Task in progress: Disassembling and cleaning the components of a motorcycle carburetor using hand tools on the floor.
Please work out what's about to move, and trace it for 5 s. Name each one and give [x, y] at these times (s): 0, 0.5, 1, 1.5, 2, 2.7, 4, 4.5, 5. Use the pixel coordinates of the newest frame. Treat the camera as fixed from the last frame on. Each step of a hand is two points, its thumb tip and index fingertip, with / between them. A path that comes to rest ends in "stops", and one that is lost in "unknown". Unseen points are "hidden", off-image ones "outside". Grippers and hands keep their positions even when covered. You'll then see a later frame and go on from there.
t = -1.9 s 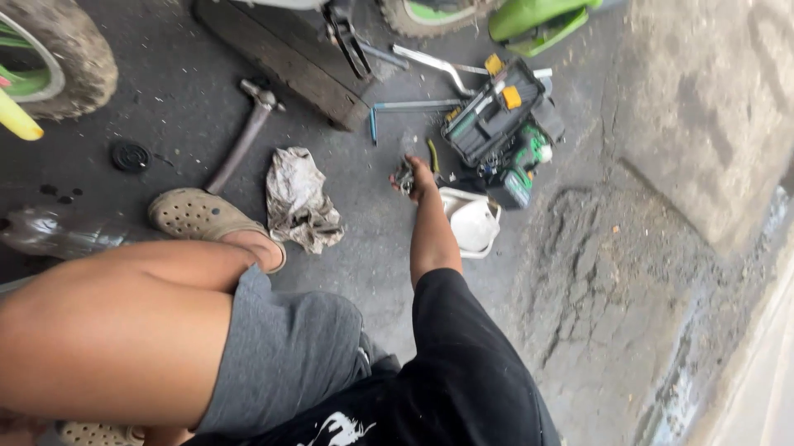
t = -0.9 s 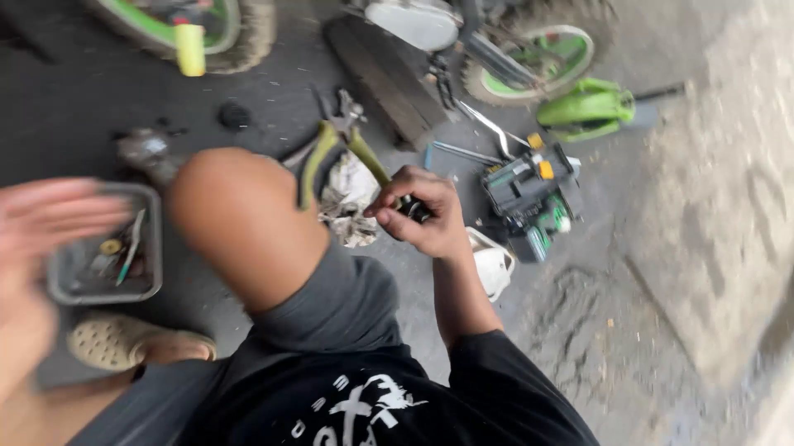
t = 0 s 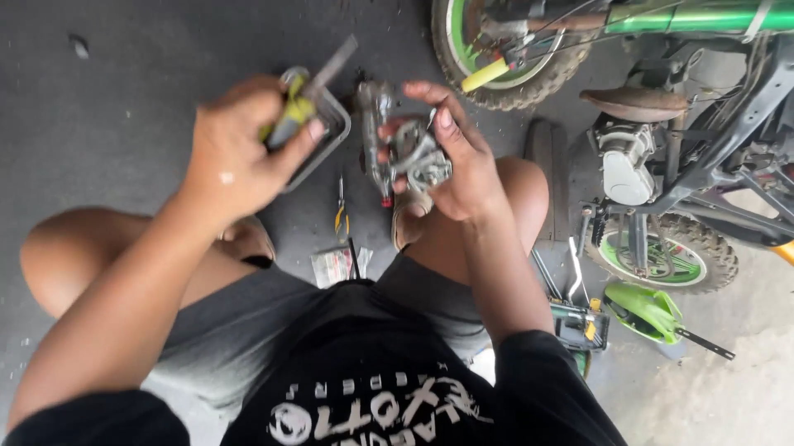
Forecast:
pliers with yellow-green handles: [298, 102] [360, 176] [373, 178] [375, 181] [382, 178] [382, 187] [378, 163] [381, 159] [387, 145]
metal carburetor body: [419, 155] [428, 167] [418, 177] [414, 180] [418, 175] [419, 179] [413, 167] [416, 161] [439, 130]
left hand: [316, 120]/[282, 135] [345, 155]/[325, 163] [348, 156]/[339, 166] [349, 158]/[342, 166] [362, 152]/[347, 162] [351, 173]/[348, 146] [327, 119]/[358, 127] [336, 124]/[358, 124] [359, 174]/[368, 107]
right hand: [442, 115]/[409, 96] [452, 118]/[401, 135] [425, 132]/[394, 154] [414, 137]/[387, 154] [425, 130]/[393, 148] [430, 137]/[399, 143] [420, 131]/[399, 133] [434, 130]/[410, 129] [473, 120]/[470, 105]

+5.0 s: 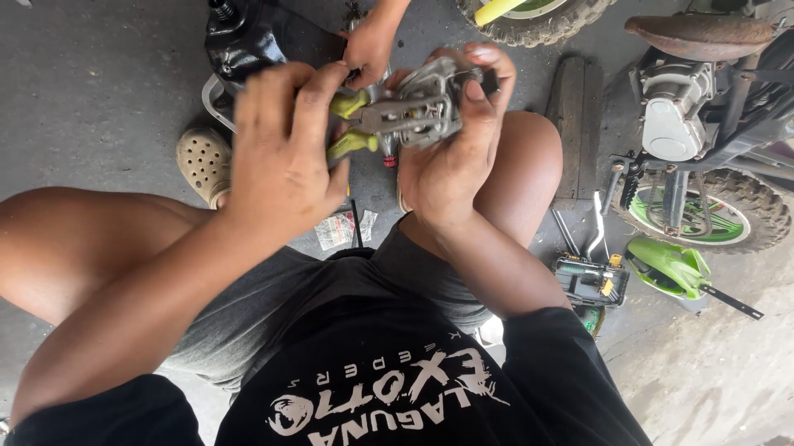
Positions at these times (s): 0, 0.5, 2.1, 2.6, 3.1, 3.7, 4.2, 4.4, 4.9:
pliers with yellow-green handles: [365, 120] [319, 99] hidden hidden hidden [254, 7] [257, 21] [242, 10] [230, 16]
metal carburetor body: [429, 102] [391, 100] [343, 47] [339, 53] [337, 42] [346, 44] [354, 40] [343, 37] [383, 4]
left hand: [337, 152]/[337, 70] [354, 121]/[324, 85] unknown
right hand: [474, 88]/[471, 63] [417, 72]/[418, 57] outside [351, 5]/outside [364, 15]/[355, 5] [368, 23]/outside [398, 51]/outside [385, 45]/outside outside

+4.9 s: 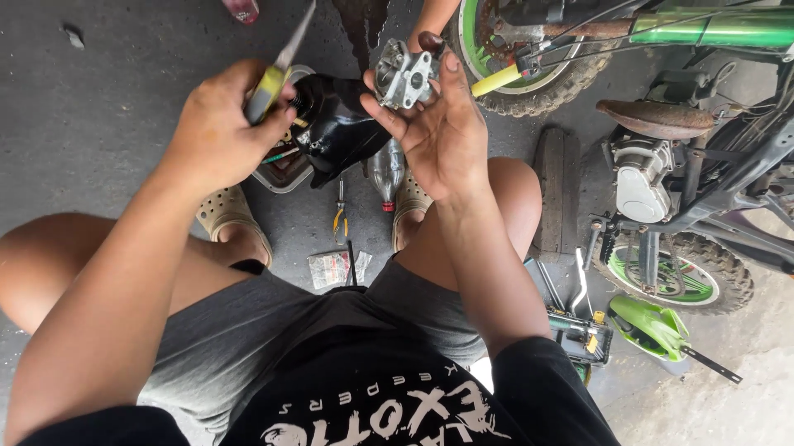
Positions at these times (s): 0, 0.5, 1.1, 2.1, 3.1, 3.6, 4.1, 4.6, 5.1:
pliers with yellow-green handles: [275, 74] [237, 152] hidden [313, 167] [314, 159] [317, 165] [332, 174] [337, 175] [333, 201]
metal carburetor body: [404, 77] [482, 113] [581, 112] [490, 132] [413, 103] [426, 104] [422, 71] [411, 37] [411, 37]
left hand: [283, 111]/[283, 94] [237, 174]/[229, 175] [284, 151]/[282, 152] [315, 173]/[301, 176] [319, 174]/[296, 158] [325, 174]/[307, 165] [339, 187]/[322, 161] [342, 188]/[327, 163] [320, 210]/[315, 202]
right hand: [452, 61]/[419, 47] [479, 72]/[419, 71] [511, 105]/[448, 81] [465, 112]/[412, 77] [452, 89]/[420, 64] [466, 77]/[431, 52] [438, 51]/[420, 34] [465, 32]/outside [370, 113]/[376, 87]

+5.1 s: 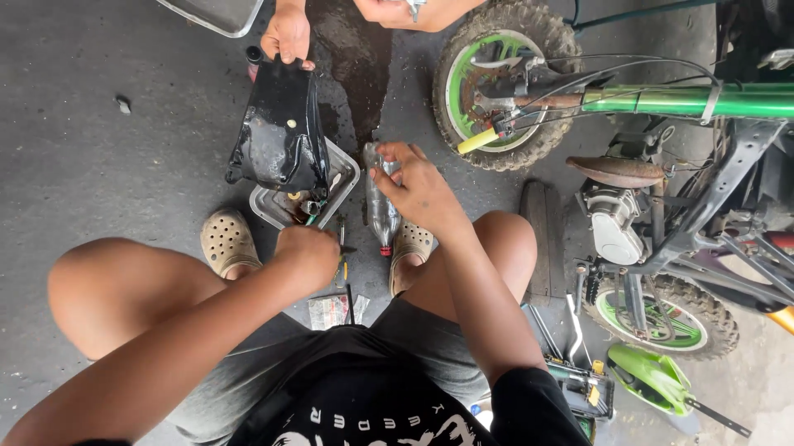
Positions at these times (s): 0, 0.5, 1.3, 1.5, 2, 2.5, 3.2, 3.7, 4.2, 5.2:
pliers with yellow-green handles: [340, 251] [344, 252] [342, 253] [342, 253] [348, 246] [353, 242] [363, 253] stops
metal carburetor body: [413, 7] [413, 7] [413, 7] [413, 7] [413, 7] [413, 7] [413, 7] [413, 7] [394, 129] [386, 194]
left hand: [327, 260]/[323, 253] [330, 266]/[324, 256] [325, 256]/[317, 246] [326, 255]/[319, 247] [338, 270]/[327, 271] [357, 260]/[340, 249] [368, 246]/[360, 235] [350, 198]/[342, 173] [391, 154]/[393, 106] [376, 224]/[381, 165]
right hand: [375, 175]/[381, 155] [367, 200]/[369, 176] [363, 204]/[365, 179] [364, 204]/[366, 177] [372, 196]/[376, 169] [380, 223]/[379, 193] [396, 210]/[399, 185] [410, 164]/[437, 130] [398, 154]/[420, 127] [385, 213]/[415, 171]

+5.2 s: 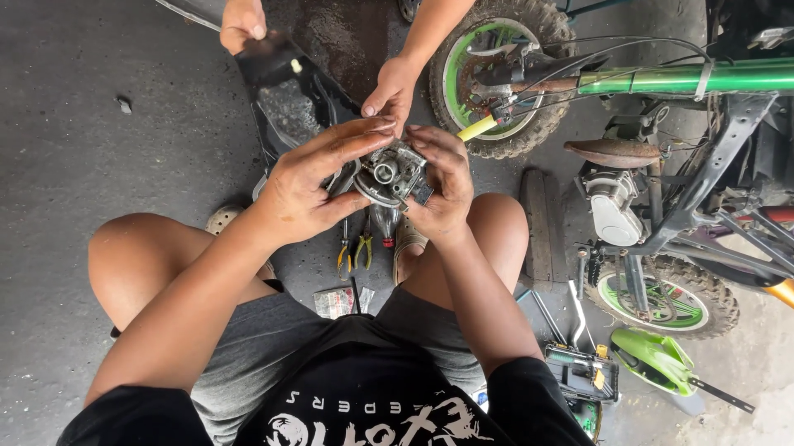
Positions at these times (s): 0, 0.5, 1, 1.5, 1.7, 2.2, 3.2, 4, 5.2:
metal carburetor body: [390, 172] [385, 177] [357, 160] [359, 161] [367, 151] [423, 149] [460, 130] [431, 146] [434, 144]
screwdriver with yellow and black handle: [345, 250] [345, 250] [345, 250] [345, 250] [345, 250] [345, 250] [345, 221] [341, 220] hidden
left hand: [382, 197]/[386, 137] [404, 194]/[401, 150] [362, 179]/[357, 118] [355, 168]/[361, 114] [380, 185]/[369, 117] [341, 142]/[339, 125] [345, 225]/[339, 222] [349, 213]/[354, 218] [361, 206]/[356, 212]
right hand: [389, 191]/[418, 148] [389, 203]/[417, 158] [366, 195]/[408, 158] [373, 195]/[415, 157] [397, 160]/[404, 137] [434, 117]/[419, 120] [475, 133]/[460, 134] [471, 140]/[457, 141] [457, 135]/[437, 136]

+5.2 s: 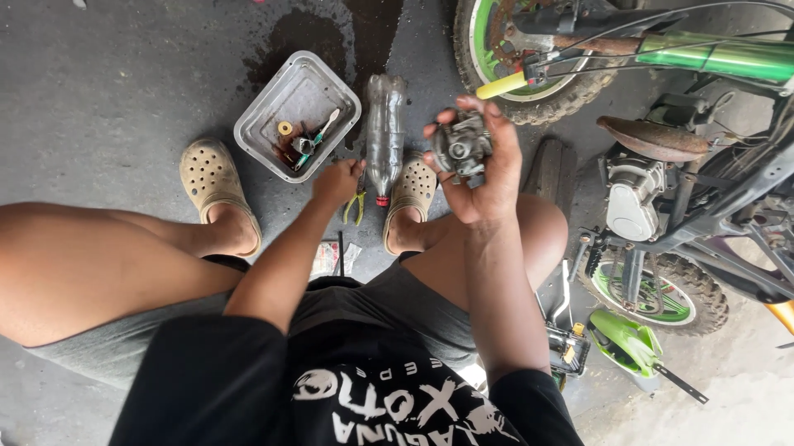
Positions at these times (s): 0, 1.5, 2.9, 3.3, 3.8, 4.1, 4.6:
metal carburetor body: [463, 147] [392, 178] [390, 168] [408, 125] [404, 123] stops
screwdriver with yellow and black handle: hidden [284, 185] [288, 165] [263, 128] [326, 144] [325, 162] [342, 157]
left hand: [361, 160]/[355, 164] [356, 136]/[345, 157] [367, 140]/[353, 116] [281, 153]/[280, 112] [314, 168]/[340, 119] [310, 185]/[342, 146] [323, 187]/[356, 158]
right hand: [486, 108]/[461, 103] [394, 144]/[364, 116] [369, 153]/[346, 115] [422, 85]/[389, 87] [420, 83]/[398, 83] [405, 78]/[388, 81] [411, 74]/[395, 78]

